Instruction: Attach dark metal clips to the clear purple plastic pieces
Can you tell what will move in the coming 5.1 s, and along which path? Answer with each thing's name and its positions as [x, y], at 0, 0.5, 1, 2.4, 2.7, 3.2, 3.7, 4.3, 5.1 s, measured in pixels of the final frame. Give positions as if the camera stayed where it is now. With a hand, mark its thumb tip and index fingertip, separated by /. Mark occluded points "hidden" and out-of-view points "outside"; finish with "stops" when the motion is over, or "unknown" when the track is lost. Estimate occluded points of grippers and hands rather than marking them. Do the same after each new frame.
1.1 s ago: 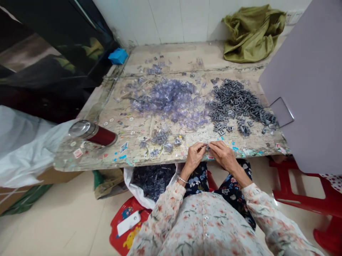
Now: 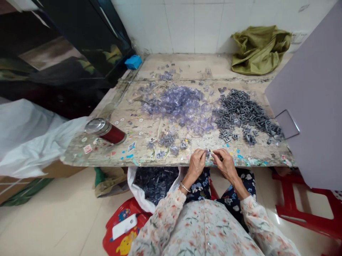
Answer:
purple plastic piece with dark clip: [208, 153] [187, 146] stops
purple plastic piece with dark clip: hidden [203, 130] [211, 150] [206, 152] stops
left hand: [205, 153]/[208, 154] [185, 150]/[189, 144] [210, 150]/[211, 148] [206, 149]/[208, 154] [206, 149]/[207, 154] [206, 149]/[207, 155] [207, 150]/[208, 154] stops
right hand: [213, 154]/[212, 154] [203, 132]/[201, 131] [212, 149]/[212, 155] [210, 158]/[206, 154] [210, 158]/[206, 154] [211, 158]/[206, 154] [212, 159]/[207, 155] [210, 159]/[206, 154] [209, 156]/[206, 153]

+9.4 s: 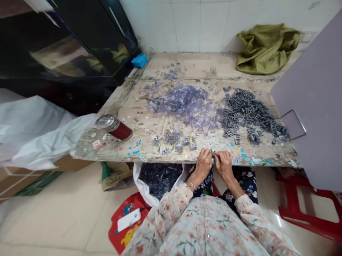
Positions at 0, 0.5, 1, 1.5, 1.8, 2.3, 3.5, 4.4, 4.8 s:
purple plastic piece with dark clip: [212, 153] [212, 153] [215, 153] [216, 152] [217, 152] [219, 153] [220, 160] [216, 151] [216, 151]
left hand: [210, 156]/[213, 159] [210, 155]/[213, 154] [212, 157]/[216, 152] [212, 157]/[216, 152] [213, 156]/[217, 151] [215, 155]/[219, 153] [221, 159]/[220, 165] [213, 153]/[217, 151] [213, 153]/[216, 153]
right hand: [215, 155]/[213, 156] [215, 155]/[213, 154] [218, 156]/[215, 154] [218, 156]/[215, 153] [220, 157]/[216, 152] [221, 158]/[218, 153] [224, 166]/[221, 159] [219, 153]/[216, 152] [219, 153]/[216, 152]

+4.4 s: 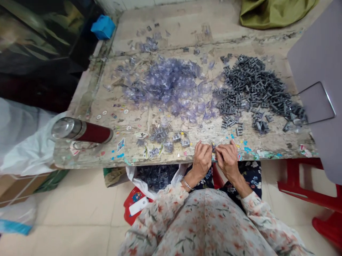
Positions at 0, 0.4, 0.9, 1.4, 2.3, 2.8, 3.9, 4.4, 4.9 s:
purple plastic piece with dark clip: [214, 149] [213, 149] [188, 146] hidden hidden hidden hidden hidden hidden
bunch of assembled plastic clips: [162, 137] [162, 137] [166, 137] [161, 140] [147, 168] hidden hidden hidden hidden
dark metal clip: hidden hidden hidden hidden hidden hidden [240, 132] [236, 138] [218, 152]
left hand: [210, 152]/[215, 148] [210, 152]/[214, 150] [168, 149]/[168, 140] [149, 135]/[156, 131] [137, 156]/[146, 155] [167, 131]/[173, 128] [216, 150]/[219, 148] [216, 151]/[220, 148] [216, 151]/[217, 152]
right hand: [217, 151]/[214, 150] [217, 152]/[213, 150] [186, 151]/[186, 139] [158, 145]/[158, 133] [142, 178]/[132, 171] [177, 138]/[173, 132] [240, 134]/[241, 131] [237, 142]/[233, 139] [222, 159]/[218, 156]

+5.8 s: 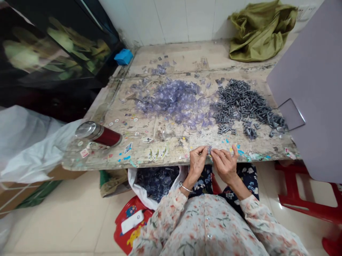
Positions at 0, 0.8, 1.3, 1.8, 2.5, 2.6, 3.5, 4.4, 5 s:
dark metal clip: [211, 150] [210, 150] [209, 152] [209, 153] [211, 156] [212, 156] [219, 148] stops
left hand: [210, 147]/[210, 153] [209, 148]/[210, 153] [210, 149]/[206, 157] [209, 151]/[209, 153] [211, 152]/[210, 154] [211, 151]/[211, 155] [212, 150]/[214, 150] [209, 157]/[212, 160] [207, 155]/[210, 158]
right hand: [214, 157]/[208, 153] [214, 158]/[208, 154] [212, 160]/[207, 157] [212, 159]/[208, 152] [215, 162]/[209, 157] [216, 163]/[211, 157] [219, 151]/[218, 148] [218, 158]/[214, 151] [221, 151]/[216, 148]

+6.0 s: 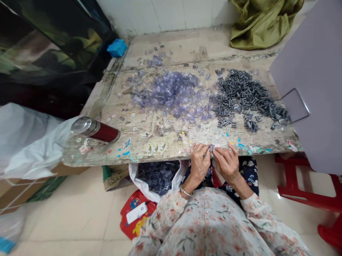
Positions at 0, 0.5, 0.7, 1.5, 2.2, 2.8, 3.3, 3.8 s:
right hand: [215, 156]/[211, 151] [215, 153]/[213, 144] [213, 153]/[211, 147] [212, 153]/[209, 145] [212, 153]/[209, 146] [216, 149]/[210, 143] [215, 147]/[213, 146] [215, 147]/[213, 147]

